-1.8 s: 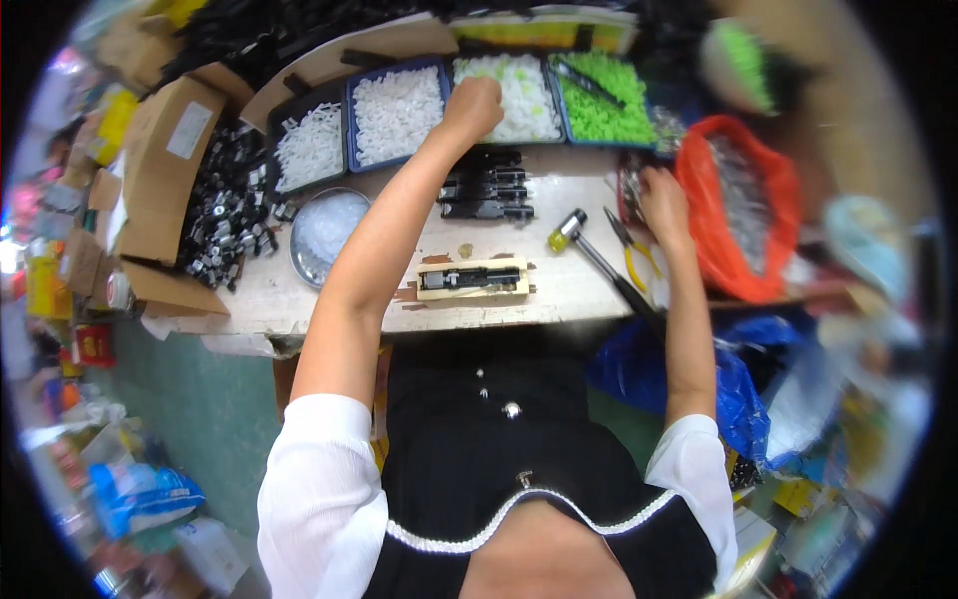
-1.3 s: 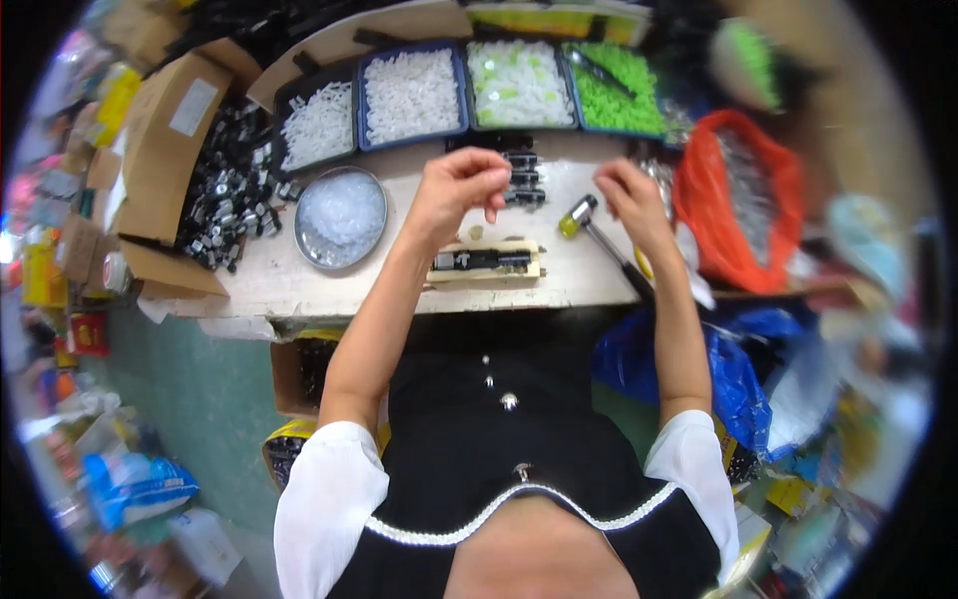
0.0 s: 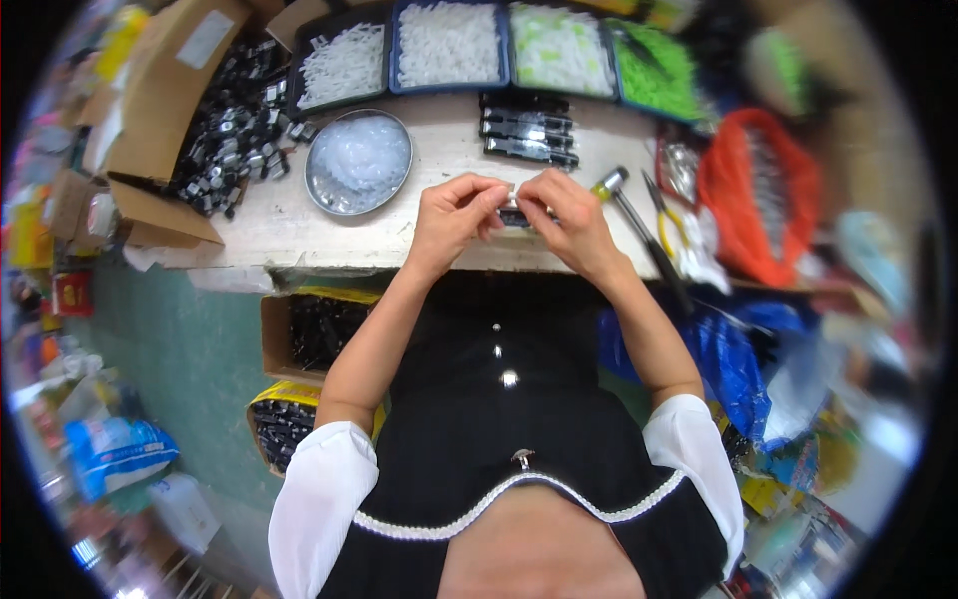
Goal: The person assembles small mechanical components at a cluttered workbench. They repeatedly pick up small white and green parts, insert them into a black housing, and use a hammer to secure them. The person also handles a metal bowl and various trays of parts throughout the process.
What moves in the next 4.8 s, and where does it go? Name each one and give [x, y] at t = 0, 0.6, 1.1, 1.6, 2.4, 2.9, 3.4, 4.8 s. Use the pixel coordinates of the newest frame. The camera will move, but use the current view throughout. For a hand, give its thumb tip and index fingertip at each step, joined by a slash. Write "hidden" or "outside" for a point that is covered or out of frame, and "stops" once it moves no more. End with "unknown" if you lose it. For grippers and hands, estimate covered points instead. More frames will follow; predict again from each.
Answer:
small white plastic part: [510, 195] [496, 216] hidden hidden hidden hidden hidden hidden
small green plastic part: hidden hidden hidden hidden hidden hidden [602, 101] [526, 211]
left hand: [500, 193]/[503, 189] [492, 227]/[496, 204] [497, 226]/[499, 209] [620, 105]/[619, 96] [624, 94]/[628, 92] [628, 72]/[636, 72] [620, 103]/[622, 99] [519, 217]/[530, 208]
right hand: [523, 205]/[525, 198] [514, 222]/[509, 214] [559, 195]/[552, 187] [662, 173]/[660, 166] [675, 176]/[671, 165] [673, 175]/[669, 165] [672, 171]/[668, 165] [538, 198]/[536, 196]

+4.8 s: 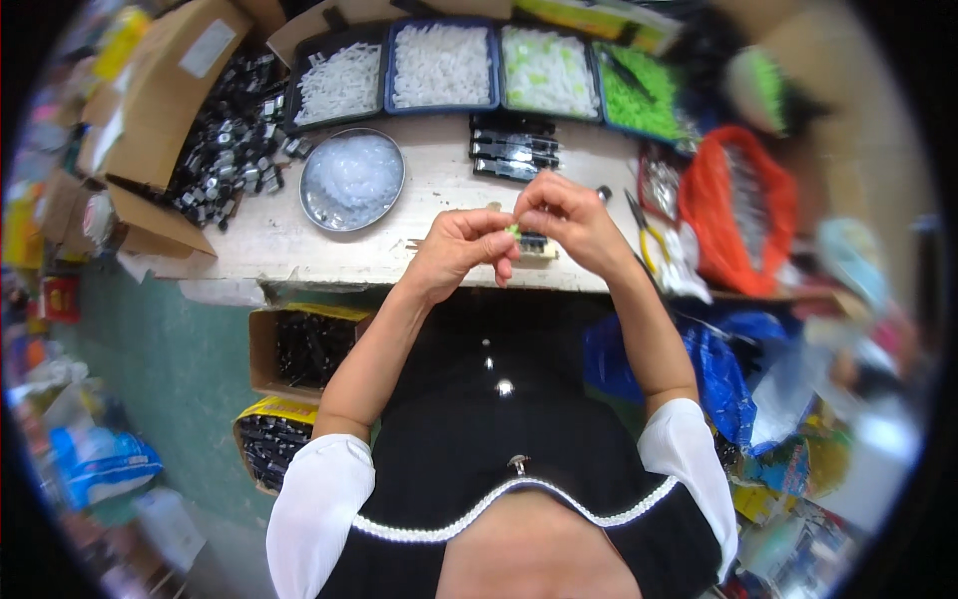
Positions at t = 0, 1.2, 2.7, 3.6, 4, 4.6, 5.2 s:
slim silver metal piece: hidden hidden hidden hidden hidden [645, 188] [532, 199]
thin white plastic part: hidden hidden hidden hidden [356, 143] [355, 174] [422, 194]
left hand: [507, 235]/[519, 226] [474, 225]/[472, 207] [501, 242]/[501, 234] [359, 72]/[357, 59] [354, 147]/[351, 140] [372, 198]/[374, 197] [412, 203]/[412, 192]
right hand: [526, 216]/[524, 214] [523, 229]/[524, 222] [760, 194]/[763, 183] [748, 203]/[755, 195] [751, 179]/[758, 170] [632, 193]/[637, 182] [531, 212]/[529, 192]

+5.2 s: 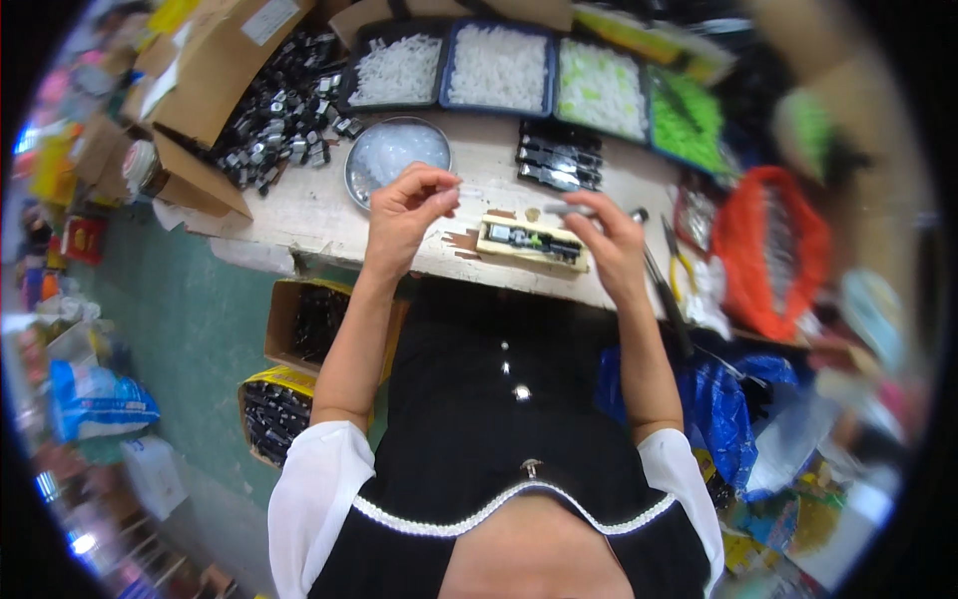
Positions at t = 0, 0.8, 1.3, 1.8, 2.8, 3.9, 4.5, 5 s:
black plastic housing cover: [677, 102] [677, 102] [677, 102] [677, 102] [677, 102] [677, 102] [698, 95] [559, 225]
slim silver metal piece: [570, 210] [546, 212] [563, 235] [558, 241] stops
thin white plastic part: [465, 189] [513, 215] [530, 231] hidden hidden hidden hidden hidden
left hand: [454, 196]/[456, 186] [508, 218]/[509, 210] [527, 242]/[536, 220] [528, 245]/[534, 221] [528, 246]/[529, 241] [526, 249]/[526, 245] [528, 247]/[534, 236] [507, 246]/[509, 214]
right hand: [568, 222]/[569, 202] [547, 224]/[543, 207] [586, 248]/[582, 238] [579, 253]/[578, 244] [576, 253]/[576, 245] [659, 135]/[664, 128] [693, 101]/[701, 86] [556, 239]/[558, 213]

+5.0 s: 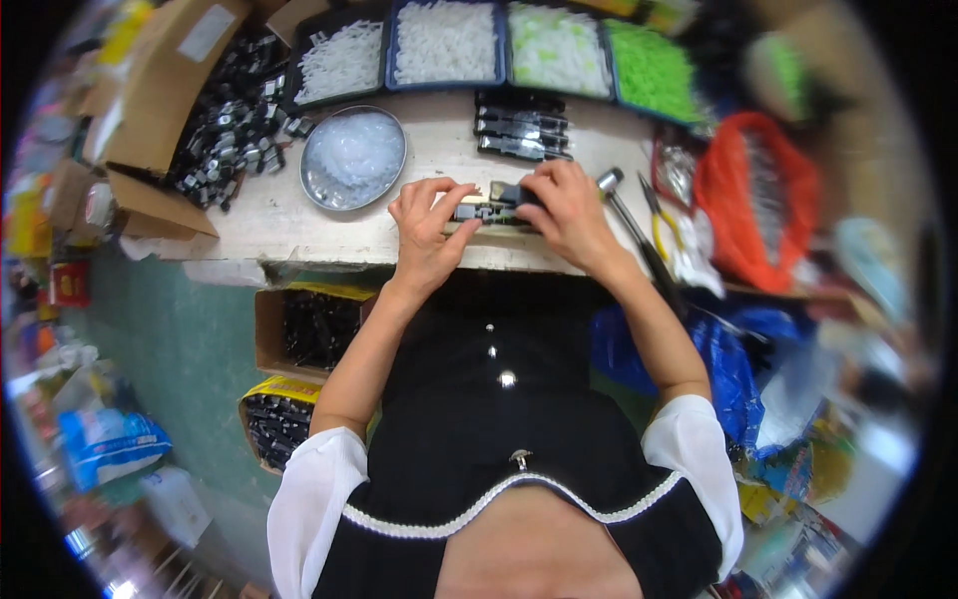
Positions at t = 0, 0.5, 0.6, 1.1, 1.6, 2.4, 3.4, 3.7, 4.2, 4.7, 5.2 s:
small hammer with yellow tip: [635, 228] [635, 228] [635, 228] [628, 220] [604, 227] [576, 244] [529, 191] [511, 201] [523, 237] [570, 217] [562, 198]
black plastic housing cover: [527, 196] [490, 211] [490, 212] [510, 216] [511, 216] [516, 213] [499, 212] stops
left hand: [475, 225]/[473, 191] [463, 225]/[464, 190] [463, 224]/[466, 190] [468, 228]/[489, 202] [456, 225]/[505, 215] [464, 221]/[508, 212] [463, 222]/[445, 165] [425, 228]/[404, 181] [409, 222]/[394, 176] [410, 216]/[397, 169] [453, 217]/[460, 173]
right hand: [526, 211]/[525, 184] [487, 224]/[485, 202] [486, 226]/[484, 205] [597, 192]/[608, 168] [597, 223]/[597, 210] [556, 234]/[567, 229] [499, 175]/[507, 176] [483, 189]/[487, 179] [503, 238]/[499, 219] [531, 204]/[535, 193] [540, 175]/[544, 177]

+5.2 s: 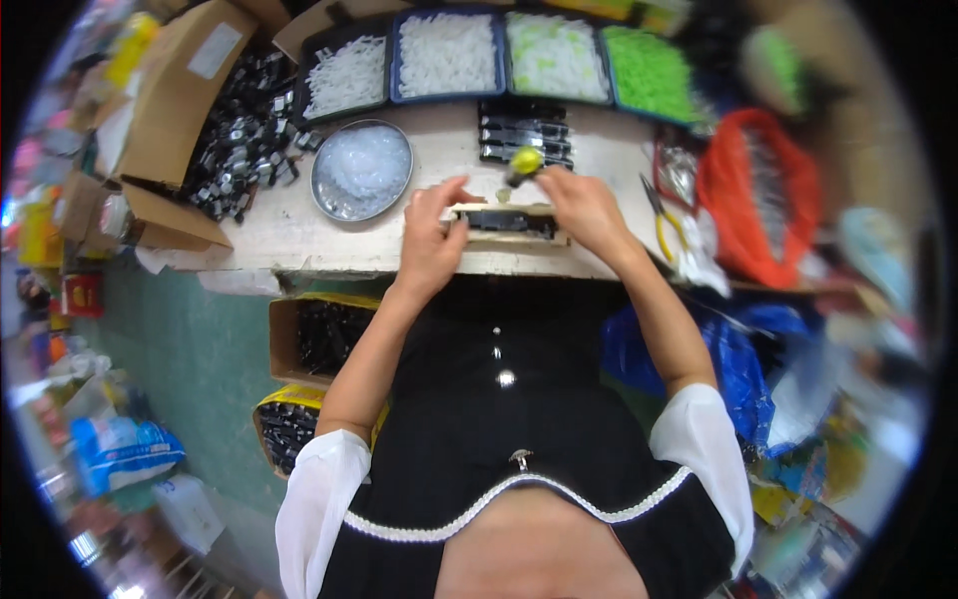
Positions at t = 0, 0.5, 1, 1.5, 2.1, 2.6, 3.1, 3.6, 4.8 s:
small hammer with yellow tip: [566, 202] [640, 210] [626, 202] stops
black plastic housing: [509, 225] [523, 194] [523, 181] stops
black plastic housing cover: [509, 220] [522, 192] [523, 180] stops
bunch of black plastic housings: hidden hidden hidden hidden hidden hidden outside outside [476, 28]
left hand: [460, 224]/[465, 181] [506, 207]/[517, 187] [509, 190]/[513, 178] [514, 194]/[515, 172] [296, 235]/[287, 229] [307, 239]/[299, 230] [312, 237]/[306, 229] [313, 233]/[308, 224] [308, 228]/[303, 219]
right hand: [543, 181]/[548, 183] [633, 211]/[635, 192] [620, 172]/[622, 157] [559, 25]/[554, 17] outside outside outside outside [486, 5]/outside

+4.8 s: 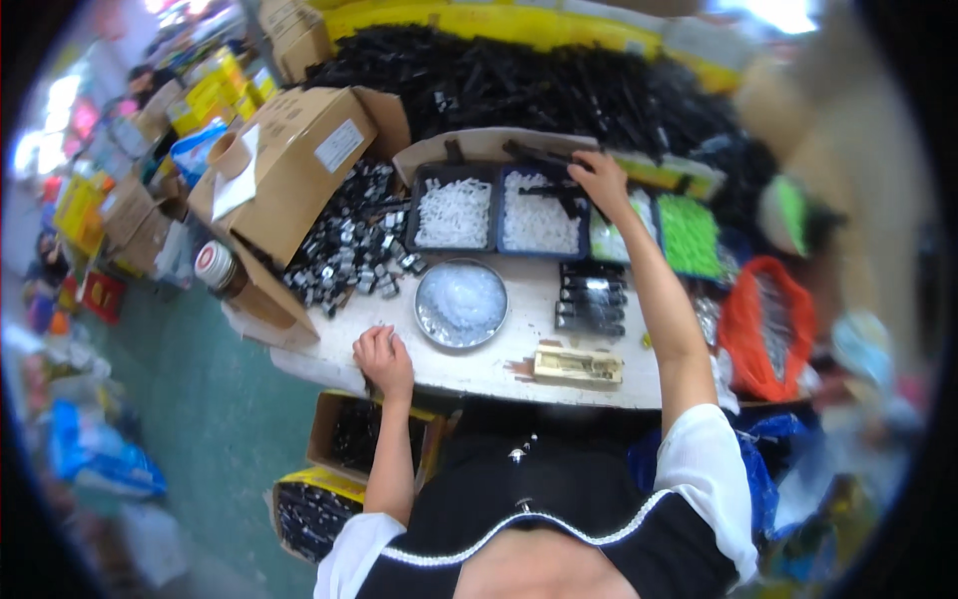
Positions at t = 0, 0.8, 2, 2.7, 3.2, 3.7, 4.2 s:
black plastic housing: hidden [558, 308] [572, 359] stops
black housing with silver end: [389, 208] [389, 208] [389, 208] [389, 208] [391, 180] [598, 203] [595, 213]
small black and silver clip: hidden hidden [386, 285] [390, 330] [374, 322] [364, 324] [417, 335]
left hand: [394, 339]/[391, 330] [383, 336]/[383, 330] [396, 288]/[380, 279] [393, 325]/[388, 317] [374, 323]/[371, 315] [362, 321]/[363, 314] [415, 333]/[414, 325]
right hand: [570, 170]/[572, 157] [589, 306]/[583, 291] [558, 380]/[548, 351] [419, 208]/[411, 205] [400, 181]/[393, 176] [597, 181]/[596, 172] [635, 279]/[633, 273]

